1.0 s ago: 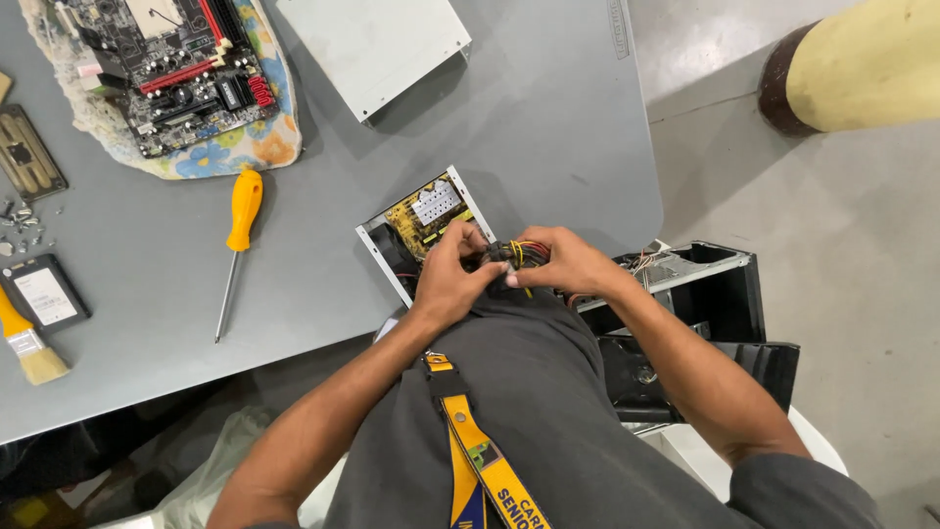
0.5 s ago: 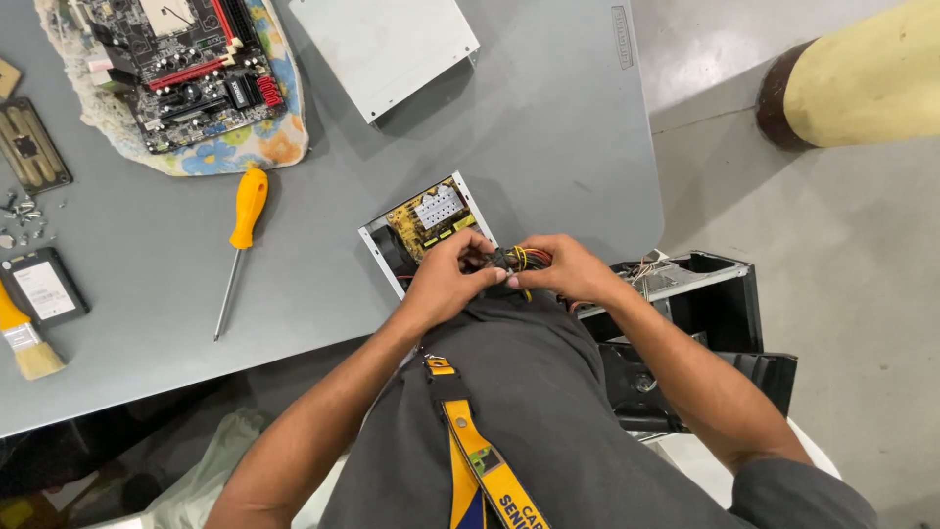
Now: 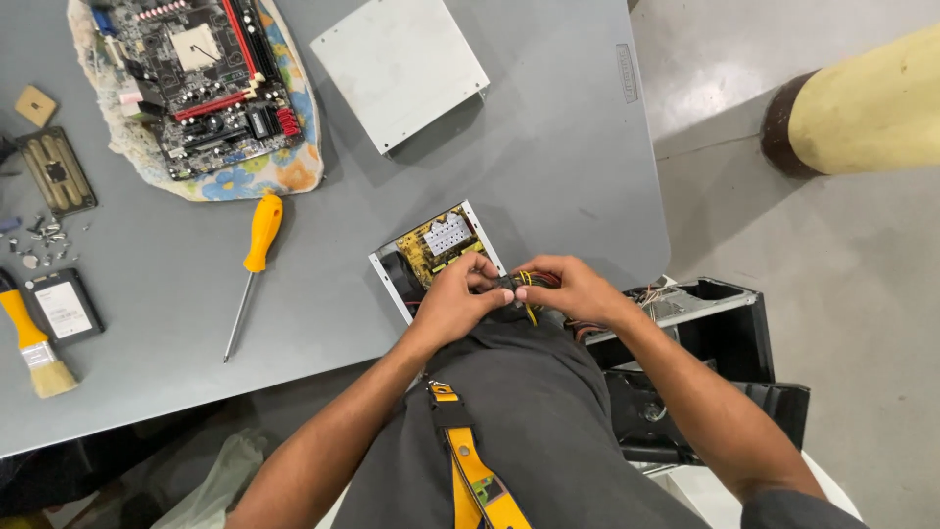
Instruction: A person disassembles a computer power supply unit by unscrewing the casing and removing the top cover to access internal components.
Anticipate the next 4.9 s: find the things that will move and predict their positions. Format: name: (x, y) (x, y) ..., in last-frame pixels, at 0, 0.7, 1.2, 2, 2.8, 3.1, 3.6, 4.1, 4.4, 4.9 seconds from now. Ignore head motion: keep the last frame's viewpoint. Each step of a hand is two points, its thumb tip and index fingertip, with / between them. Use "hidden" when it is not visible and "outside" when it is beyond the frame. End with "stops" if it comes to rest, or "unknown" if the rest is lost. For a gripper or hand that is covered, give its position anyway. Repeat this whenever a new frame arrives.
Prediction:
left hand: (510, 299)/(496, 279) (505, 286)/(497, 275) (504, 284)/(488, 276) (509, 290)/(495, 282) (509, 299)/(493, 289) (505, 300)/(492, 287) (506, 296)/(495, 300) (504, 291)/(502, 285) (500, 295)/(497, 282) (505, 292)/(502, 293)
right hand: (514, 299)/(510, 278) (515, 282)/(518, 283) (517, 282)/(513, 284) (509, 273)/(510, 281) (515, 285)/(510, 284) (516, 288)/(523, 291) (511, 283)/(524, 292) (512, 273)/(506, 277) (514, 275)/(512, 284) (511, 287)/(519, 288)

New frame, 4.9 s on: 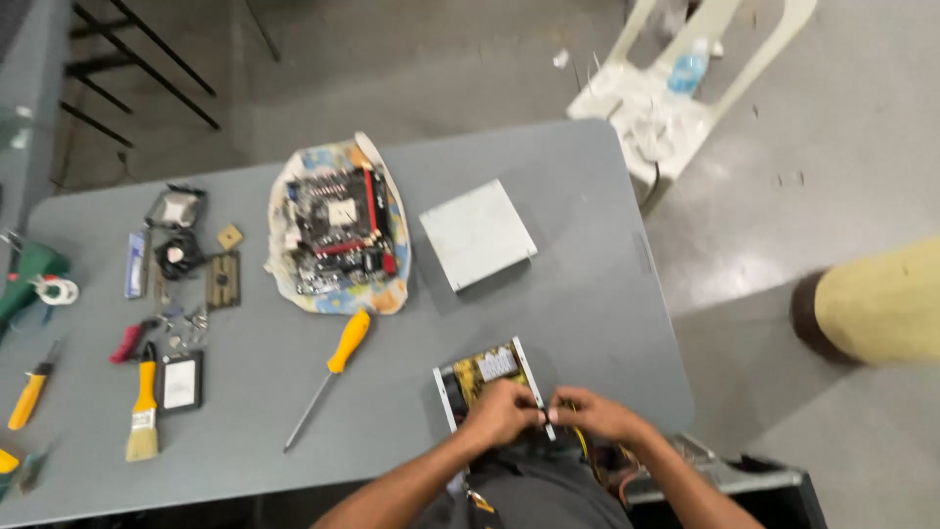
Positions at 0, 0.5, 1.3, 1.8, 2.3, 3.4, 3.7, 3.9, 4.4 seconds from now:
open power supply unit with cable bundle: (489, 394) (490, 386) (466, 397) (455, 391) (456, 387) (459, 384) (465, 389) stops
left hand: (543, 416)/(540, 417) (537, 411)/(526, 413) (424, 407)/(431, 402) (413, 408)/(419, 403) (420, 407)/(421, 400) (427, 411)/(427, 405) (444, 426)/(436, 421) (446, 427)/(441, 421) (448, 432)/(451, 414)
right hand: (548, 415)/(555, 419) (578, 398)/(590, 389) (517, 376)/(511, 377) (498, 363)/(493, 371) (502, 357)/(497, 368) (508, 340)/(521, 373) (506, 337)/(513, 364) stops

